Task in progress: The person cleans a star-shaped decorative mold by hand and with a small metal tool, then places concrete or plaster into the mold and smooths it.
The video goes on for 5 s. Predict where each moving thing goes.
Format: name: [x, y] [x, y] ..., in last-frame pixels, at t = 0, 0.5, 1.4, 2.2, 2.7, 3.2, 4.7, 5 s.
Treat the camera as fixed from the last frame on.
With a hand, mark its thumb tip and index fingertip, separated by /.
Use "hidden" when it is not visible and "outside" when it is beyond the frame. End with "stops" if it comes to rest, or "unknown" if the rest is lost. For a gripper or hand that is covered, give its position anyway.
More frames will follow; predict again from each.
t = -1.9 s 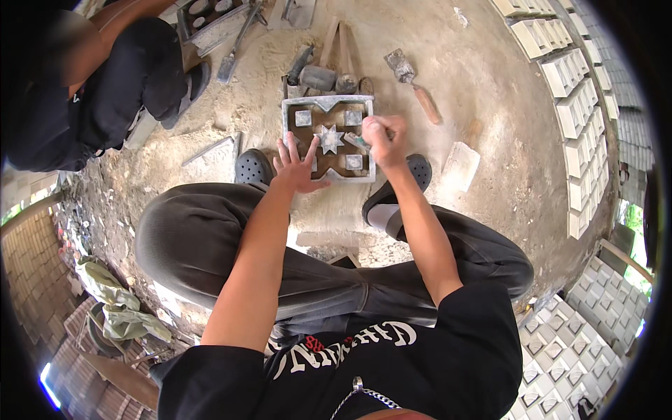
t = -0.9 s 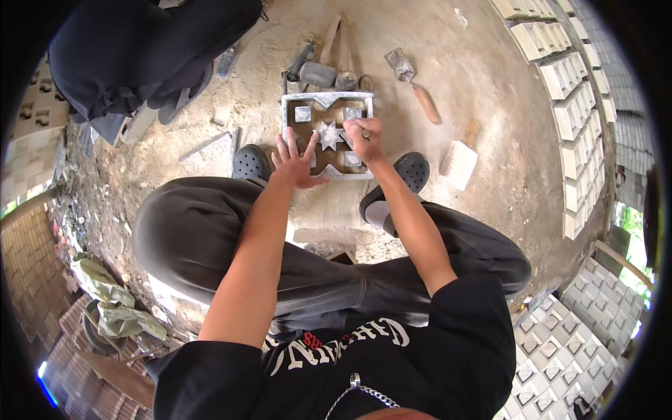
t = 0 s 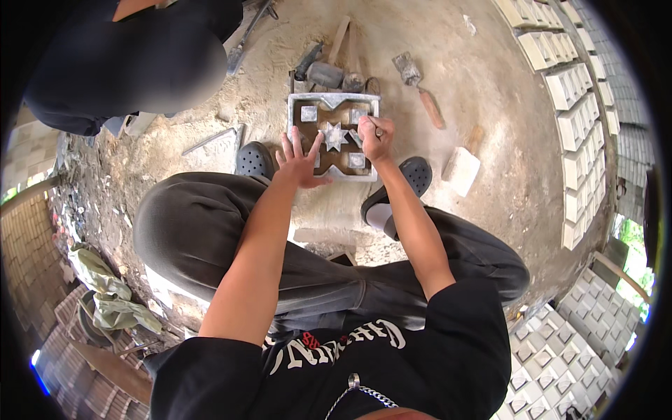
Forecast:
metal scraper with green handle: [360, 136] [358, 131] [359, 123] [356, 116] [361, 112] [354, 110] [394, 106] [383, 107]
right hand: [365, 117]/[367, 134] [360, 115]/[364, 131] [359, 115]/[370, 126] [356, 105]/[362, 118] [379, 77]/[382, 104] [371, 74]/[365, 97] [427, 78]/[416, 104] [395, 77]/[386, 99]

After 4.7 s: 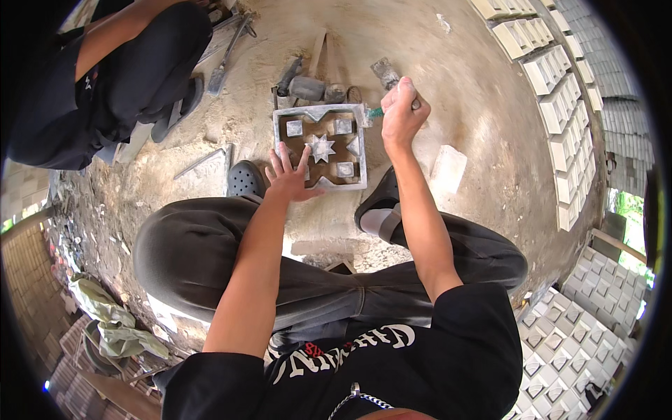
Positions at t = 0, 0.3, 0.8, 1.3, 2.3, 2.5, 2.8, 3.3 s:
metal scraper with green handle: [376, 112] [366, 114] [365, 124] [370, 113] [362, 114] [356, 111] [363, 112] [355, 118]
right hand: [405, 82]/[397, 108] [374, 84]/[367, 107] [382, 81]/[375, 104] [390, 79]/[383, 102] [392, 77]/[378, 98] [376, 60]/[368, 80] [389, 64]/[376, 86] [372, 86]/[367, 110]

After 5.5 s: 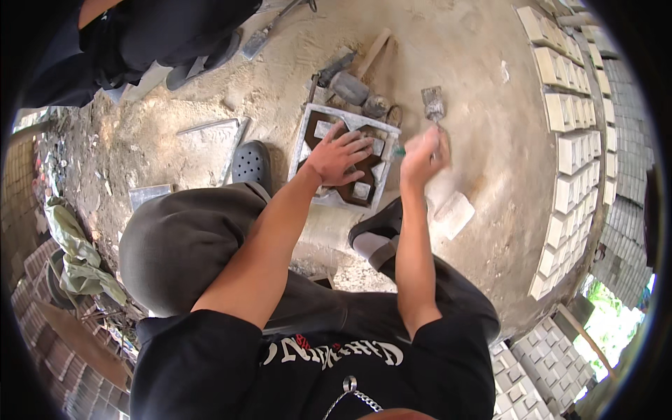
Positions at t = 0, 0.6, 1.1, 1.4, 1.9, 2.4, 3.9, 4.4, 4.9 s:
metal scraper with green handle: [400, 151] [397, 144] [406, 148] [413, 139] [388, 131] [390, 129] [379, 131] [388, 128] [367, 131]
left hand: [362, 173]/[370, 149] [361, 172]/[370, 145] [359, 191]/[371, 153] [357, 190]/[371, 153] [357, 189]/[372, 152] [358, 188]/[371, 150] [359, 188]/[371, 154] [358, 188]/[369, 156] [356, 185]/[365, 167]
right hand: [428, 136]/[416, 148] [415, 126]/[404, 145] [434, 142]/[424, 158] [448, 145]/[440, 160] [395, 117]/[399, 136] [407, 108]/[404, 132] [401, 107]/[396, 130] [408, 106]/[399, 127] [371, 108]/[379, 126]

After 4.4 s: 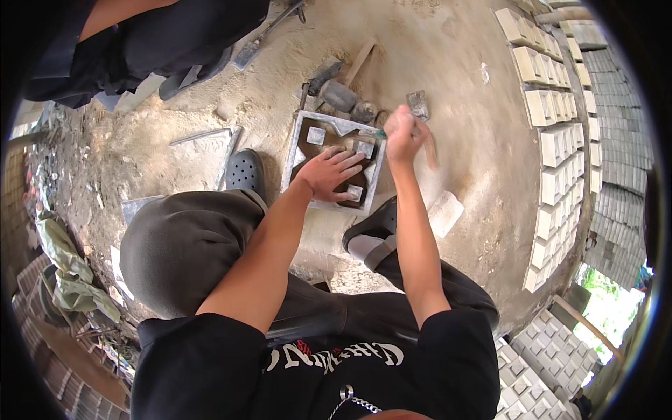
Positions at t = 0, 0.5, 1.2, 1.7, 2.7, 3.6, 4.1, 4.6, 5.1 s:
metal scraper with green handle: [379, 134] [359, 138] [403, 162] [377, 195] [367, 187] [355, 191] [362, 192] [364, 184] [357, 191]
left hand: [351, 196]/[360, 164] [349, 192]/[356, 175] [328, 184]/[317, 138] [326, 200]/[282, 152] stops
right hand: [397, 112]/[389, 133] [362, 116]/[370, 133] [445, 133]/[436, 160] [402, 170]/[395, 195] [386, 176]/[379, 194] [368, 178]/[364, 194] [371, 179]/[369, 195] [383, 171]/[375, 190] [372, 172]/[368, 190]

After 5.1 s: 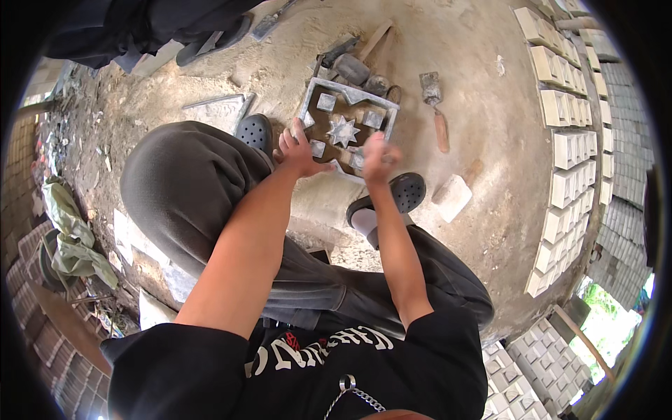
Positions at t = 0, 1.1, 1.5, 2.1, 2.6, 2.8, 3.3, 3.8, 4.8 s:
metal scraper with green handle: [363, 155] [369, 153] [364, 156] [370, 153] [370, 154] [365, 149] [381, 148] [388, 139] [380, 133]
right hand: [379, 136]/[375, 156] [389, 134]/[384, 157] [380, 134]/[374, 155] [388, 141]/[379, 159] [388, 138]/[378, 154] [386, 130]/[379, 149] [417, 132]/[404, 154] [429, 126]/[418, 149] [404, 106]/[404, 131]

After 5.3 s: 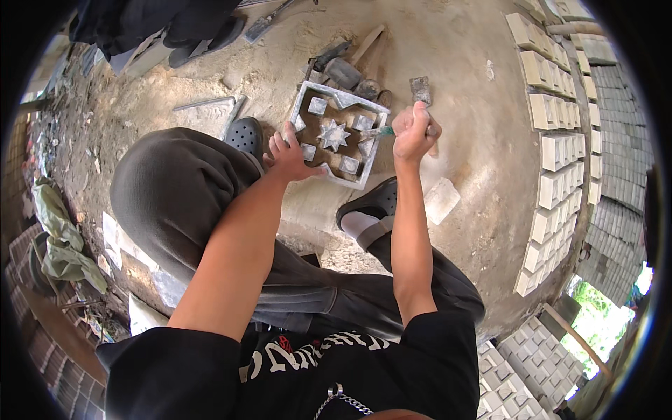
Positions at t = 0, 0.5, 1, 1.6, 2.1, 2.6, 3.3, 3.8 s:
metal scraper with green handle: [385, 131] [372, 139] [367, 149] [366, 131] [368, 129] [374, 129] [376, 147] [367, 141]
right hand: [418, 105]/[411, 130] [392, 120]/[391, 142] [386, 125]/[383, 147] [387, 109]/[374, 131] [383, 109]/[374, 131] [408, 102]/[397, 127] [429, 128]/[404, 147] [387, 118]/[378, 144]

